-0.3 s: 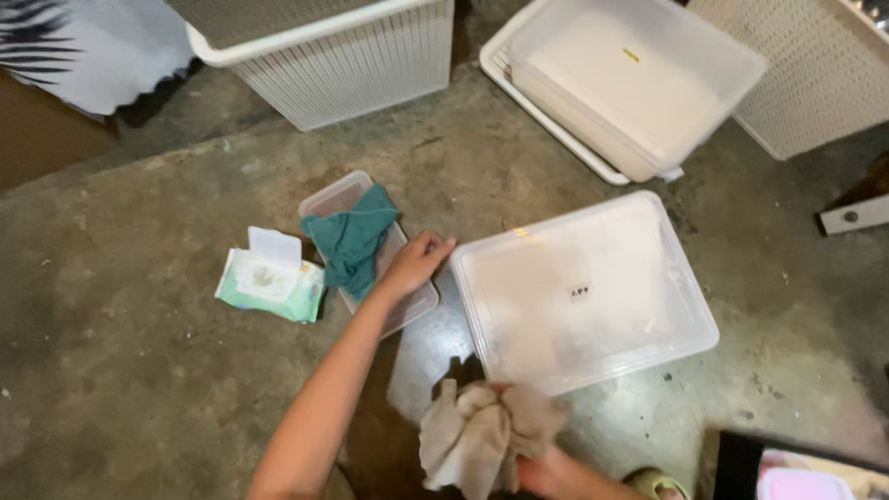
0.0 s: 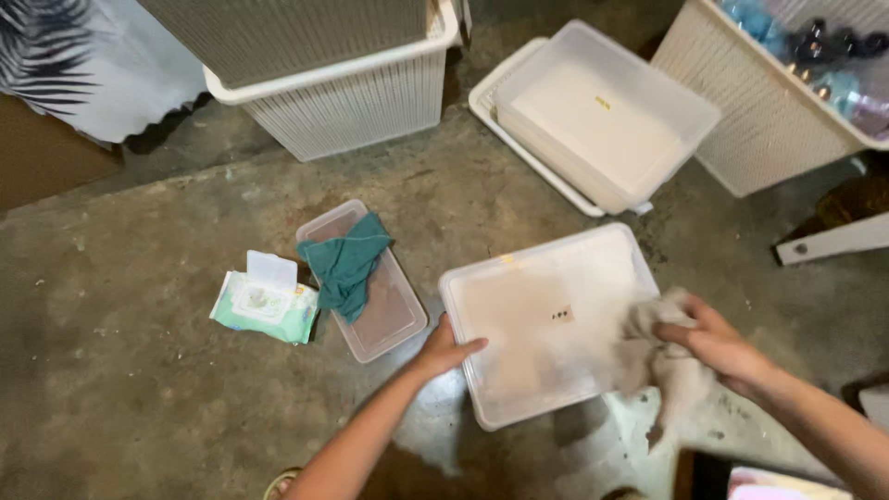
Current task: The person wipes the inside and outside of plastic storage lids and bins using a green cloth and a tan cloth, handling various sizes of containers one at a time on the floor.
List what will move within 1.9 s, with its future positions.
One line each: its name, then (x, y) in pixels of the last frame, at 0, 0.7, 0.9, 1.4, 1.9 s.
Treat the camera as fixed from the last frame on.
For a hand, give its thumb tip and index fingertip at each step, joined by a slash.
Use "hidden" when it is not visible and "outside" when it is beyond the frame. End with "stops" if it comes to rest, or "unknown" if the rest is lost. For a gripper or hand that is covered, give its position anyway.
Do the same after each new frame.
tan cloth: (664, 361) (685, 332) (697, 345) (667, 334) (802, 269)
green cloth: (344, 264) (362, 245) (365, 244) (629, 292) (824, 198)
left hand: (481, 336)/(464, 314) (376, 286)/(344, 254) (376, 260)/(366, 258) (598, 309)/(601, 286) (381, 309)/(359, 320)
right hand: (664, 331)/(688, 302) (646, 297)/(659, 281) (651, 301)/(672, 279) (635, 292)/(619, 261) (819, 215)/(815, 205)

